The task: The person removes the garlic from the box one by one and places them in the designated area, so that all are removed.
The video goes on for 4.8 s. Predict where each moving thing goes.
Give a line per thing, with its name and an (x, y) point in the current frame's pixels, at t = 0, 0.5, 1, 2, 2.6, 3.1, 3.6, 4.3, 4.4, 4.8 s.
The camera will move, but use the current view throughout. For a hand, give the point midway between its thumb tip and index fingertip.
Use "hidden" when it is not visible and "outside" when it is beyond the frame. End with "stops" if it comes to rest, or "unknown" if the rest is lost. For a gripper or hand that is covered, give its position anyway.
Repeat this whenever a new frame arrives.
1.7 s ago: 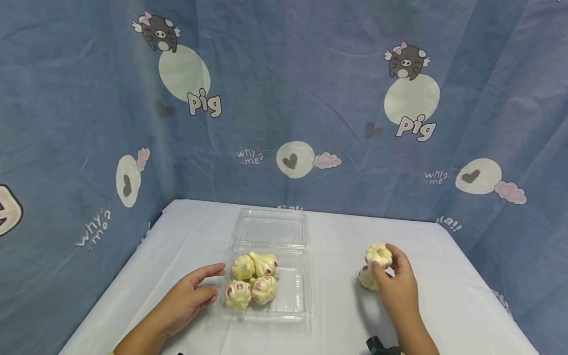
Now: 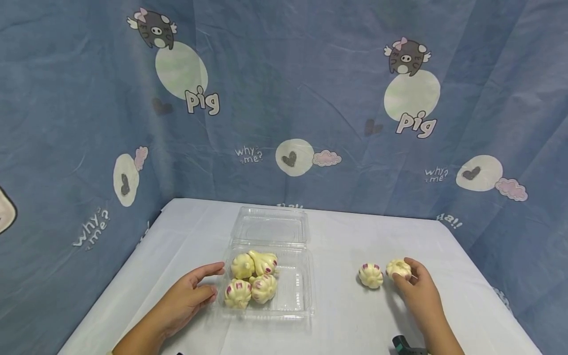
right hand: (386, 264) (381, 263) (376, 265) (377, 267) (381, 265) (381, 261) (353, 260) (303, 278) (298, 278) (284, 279)

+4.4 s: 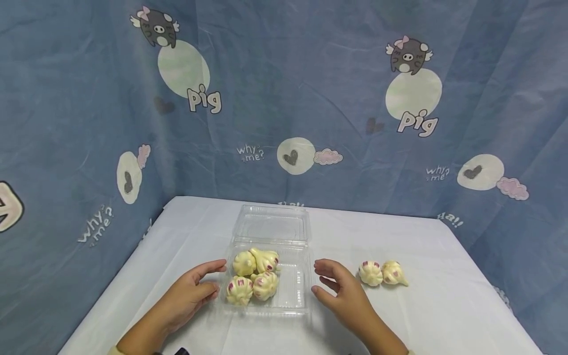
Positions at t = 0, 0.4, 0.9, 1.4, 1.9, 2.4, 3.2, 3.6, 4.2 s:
right hand: (300, 275) (285, 276) (272, 276) (260, 280) (252, 283) stops

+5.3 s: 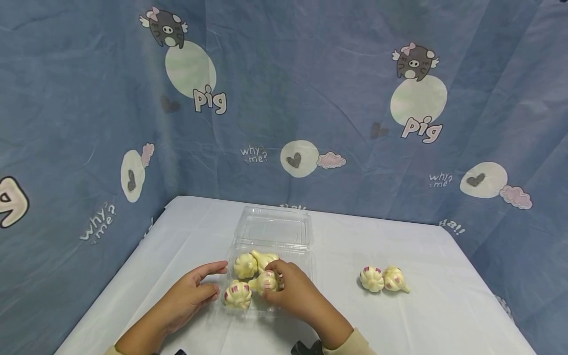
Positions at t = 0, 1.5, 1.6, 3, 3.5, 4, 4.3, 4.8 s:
cream garlic bulb with pink streaks: (268, 283) (299, 263) (303, 262) (344, 264) (357, 263) (369, 265) (375, 266) (387, 262)
right hand: (252, 282) (286, 259) (289, 259) (330, 261) (343, 260) (355, 262) (362, 262) (374, 259)

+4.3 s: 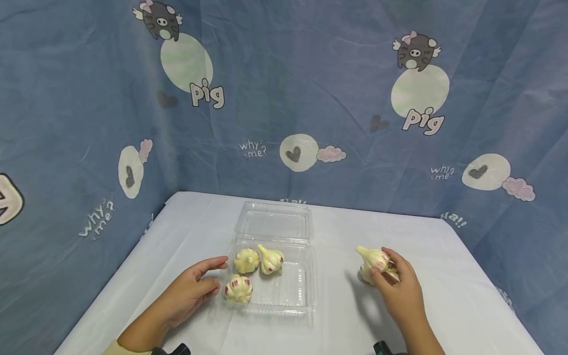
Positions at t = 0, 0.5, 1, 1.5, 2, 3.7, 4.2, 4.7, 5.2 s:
cream garlic bulb with pink streaks: (375, 260) (388, 257) (405, 261) (418, 264) (424, 268) hidden hidden (422, 279) (419, 279)
right hand: (362, 256) (374, 254) (389, 256) (402, 260) (408, 262) unknown

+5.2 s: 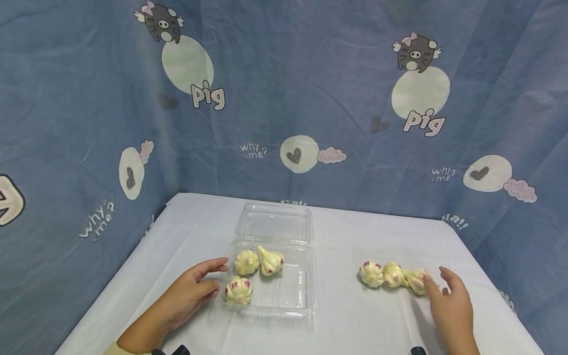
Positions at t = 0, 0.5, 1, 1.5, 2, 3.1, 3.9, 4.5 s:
right hand: (422, 267) (422, 263) (393, 261) (355, 267) (332, 273) (299, 268) (281, 262) (271, 258)

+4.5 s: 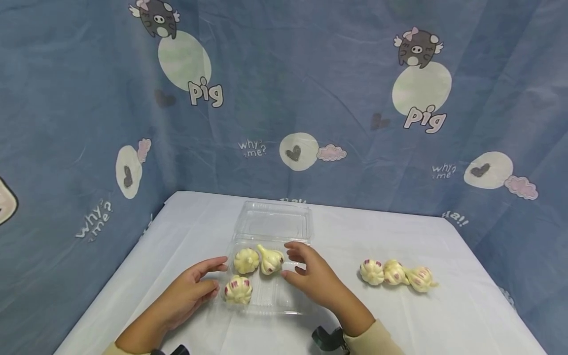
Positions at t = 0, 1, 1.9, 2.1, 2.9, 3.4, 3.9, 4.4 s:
right hand: (270, 257) (260, 256) (256, 261) (257, 262) (258, 265) (259, 262) stops

